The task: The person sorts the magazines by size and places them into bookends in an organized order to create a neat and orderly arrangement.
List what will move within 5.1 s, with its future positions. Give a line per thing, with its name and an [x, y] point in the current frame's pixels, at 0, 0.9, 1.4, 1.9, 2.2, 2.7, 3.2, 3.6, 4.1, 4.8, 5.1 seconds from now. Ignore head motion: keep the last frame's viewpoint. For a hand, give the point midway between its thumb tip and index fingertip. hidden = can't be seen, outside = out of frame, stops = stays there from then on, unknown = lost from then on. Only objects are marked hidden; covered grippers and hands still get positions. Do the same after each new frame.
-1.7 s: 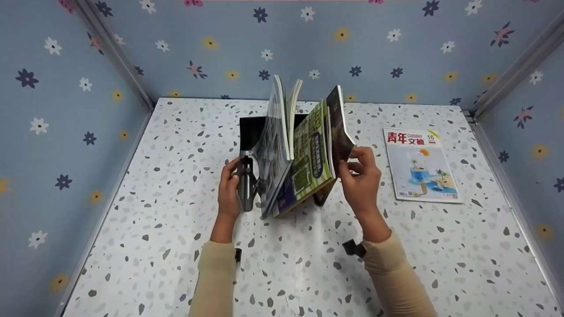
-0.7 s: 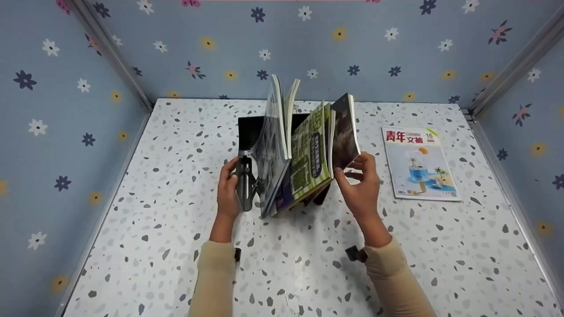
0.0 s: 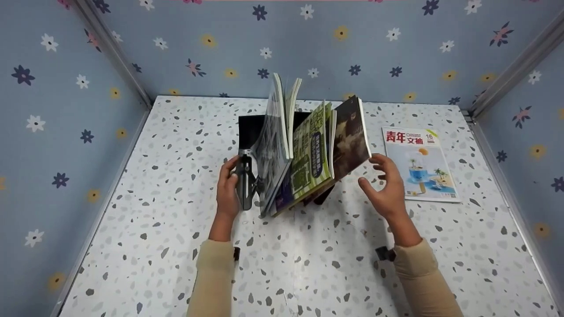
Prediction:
magazine with red-titled white front and dark back: [420, 164] [420, 164] [420, 164] [420, 165] [421, 164] [422, 163] [425, 162] [425, 160] [421, 158] [410, 144] [399, 136]
right hand: [359, 162] [382, 175] [385, 180] [386, 182] [387, 176] [388, 171] [390, 163] [402, 156] [415, 156] [416, 149] [408, 146]

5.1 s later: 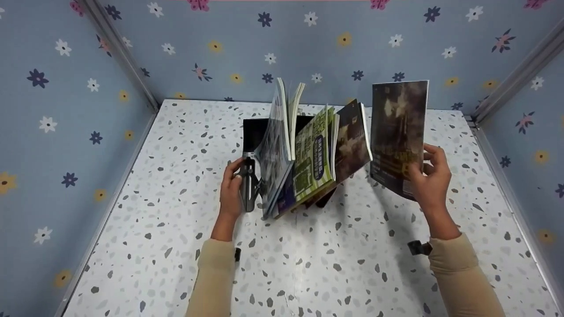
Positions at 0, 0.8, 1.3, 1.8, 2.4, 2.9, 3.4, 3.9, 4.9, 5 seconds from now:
magazine with dark brown back cover: [352, 146] [352, 146] [342, 142] [331, 137] [331, 136] [330, 138] [329, 139] [332, 137] [342, 140] [342, 140]
magazine with red-titled white front and dark back: [398, 139] [381, 121] [374, 107] [357, 105] [348, 121] [340, 131] [333, 138] [336, 143] [347, 134] [347, 134]
right hand: [409, 150] [385, 146] [374, 143] [355, 147] [342, 161] [333, 167] [324, 167] [324, 168] [340, 156] [341, 155]

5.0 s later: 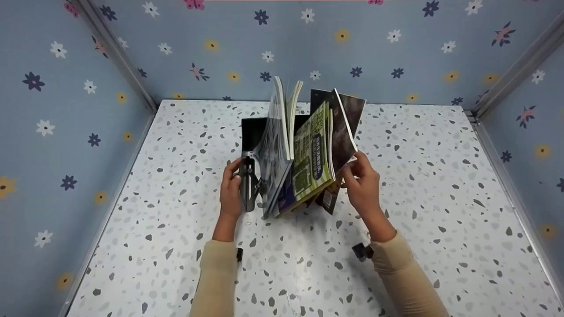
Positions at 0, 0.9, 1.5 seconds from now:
right hand: [340, 153] [359, 114] [359, 121]

